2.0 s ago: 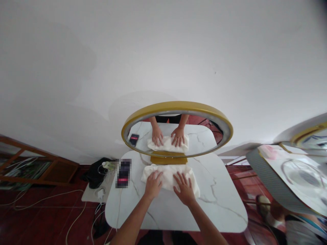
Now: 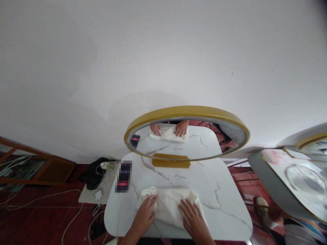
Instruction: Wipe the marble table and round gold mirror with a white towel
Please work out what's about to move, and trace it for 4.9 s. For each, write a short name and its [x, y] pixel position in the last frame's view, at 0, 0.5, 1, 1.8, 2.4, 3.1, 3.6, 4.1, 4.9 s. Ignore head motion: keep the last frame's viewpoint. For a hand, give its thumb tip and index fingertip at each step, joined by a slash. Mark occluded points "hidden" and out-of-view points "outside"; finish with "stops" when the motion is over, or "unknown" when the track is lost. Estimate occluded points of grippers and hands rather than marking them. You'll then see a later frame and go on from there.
white towel: [170, 206] [171, 182] [181, 217] [219, 210] [212, 167] [219, 196] [205, 210] [179, 198] [201, 179]
left hand: [152, 213]/[157, 197] [158, 190]/[162, 178] [158, 230]/[165, 215] [205, 231]/[210, 210] [201, 178]/[203, 167] [200, 213]/[206, 197] [191, 226]/[197, 213] [174, 211]/[177, 197] [155, 177]/[159, 167]
right hand: [185, 219]/[179, 206] [182, 191]/[178, 182] [193, 234]/[189, 217] [229, 226]/[226, 211] [215, 174]/[216, 166] [225, 208]/[225, 194] [208, 228]/[207, 211] unknown

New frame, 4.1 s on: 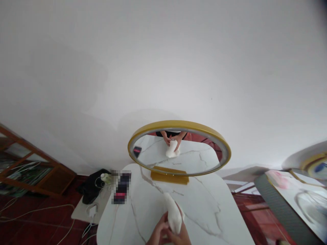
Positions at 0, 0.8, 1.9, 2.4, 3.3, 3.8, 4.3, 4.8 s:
white towel: [174, 213] [197, 194] [193, 194] [191, 194] [187, 192] [175, 191] [186, 193] [170, 190]
left hand: [168, 226]/[172, 211] [152, 189]/[156, 178] stops

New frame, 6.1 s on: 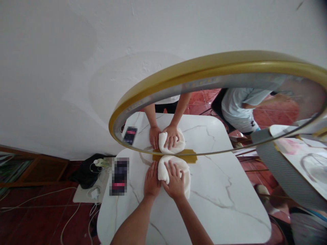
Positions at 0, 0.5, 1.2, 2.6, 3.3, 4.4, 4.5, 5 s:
white towel: [174, 174] [167, 171] [169, 170] [172, 175] [196, 176] [201, 180] [195, 178] [190, 177]
right hand: [165, 180]/[166, 164] [159, 176]/[158, 161] [167, 167]/[166, 161] [171, 173]/[171, 166] [187, 174]/[194, 162] [190, 179]/[194, 166] [185, 179]/[187, 165] [180, 181]/[182, 166]

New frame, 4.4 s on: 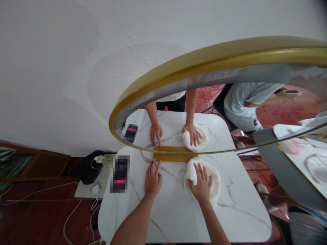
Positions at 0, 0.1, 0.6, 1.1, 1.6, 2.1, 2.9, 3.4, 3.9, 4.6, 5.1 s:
white towel: [202, 179] [195, 177] [191, 175] [181, 175] [197, 175] [200, 174] [203, 174] [190, 178] [189, 176] [184, 176] [180, 177]
right hand: [191, 178]/[195, 165] [185, 178]/[188, 163] [181, 179]/[183, 164] [171, 180]/[173, 164] [187, 175]/[192, 163] [192, 174]/[194, 160] [194, 174]/[197, 160] [180, 182]/[182, 165] [178, 178]/[182, 163] [174, 181]/[178, 164] [171, 186]/[172, 167]

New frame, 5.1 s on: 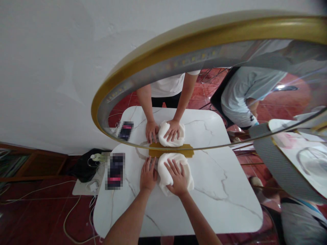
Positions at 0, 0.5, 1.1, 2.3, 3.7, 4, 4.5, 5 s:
white towel: [175, 173] [175, 173] [177, 172] [169, 172] [178, 172] [174, 173] [208, 189] [186, 199]
right hand: [166, 182]/[167, 163] [166, 183]/[166, 163] [167, 180]/[169, 161] [162, 175]/[161, 161] [173, 175]/[179, 160] [171, 175]/[175, 162] [209, 196]/[214, 184] [175, 219]/[171, 194]

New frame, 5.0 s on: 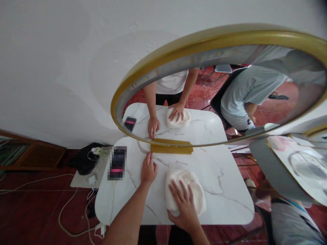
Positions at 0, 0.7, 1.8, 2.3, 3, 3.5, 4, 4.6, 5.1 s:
white towel: [185, 191] [185, 192] [181, 174] [177, 192] [173, 183] [172, 187] [171, 176] [182, 186] [186, 181]
left hand: [154, 164]/[153, 152] [150, 180]/[154, 168] unknown
right hand: [174, 209]/[171, 187] [173, 206]/[175, 182] [170, 186]/[172, 167] [164, 210]/[167, 184] [161, 194]/[163, 173] [159, 202]/[163, 179] [161, 187]/[163, 168] [170, 196]/[174, 176] [176, 189]/[179, 171]

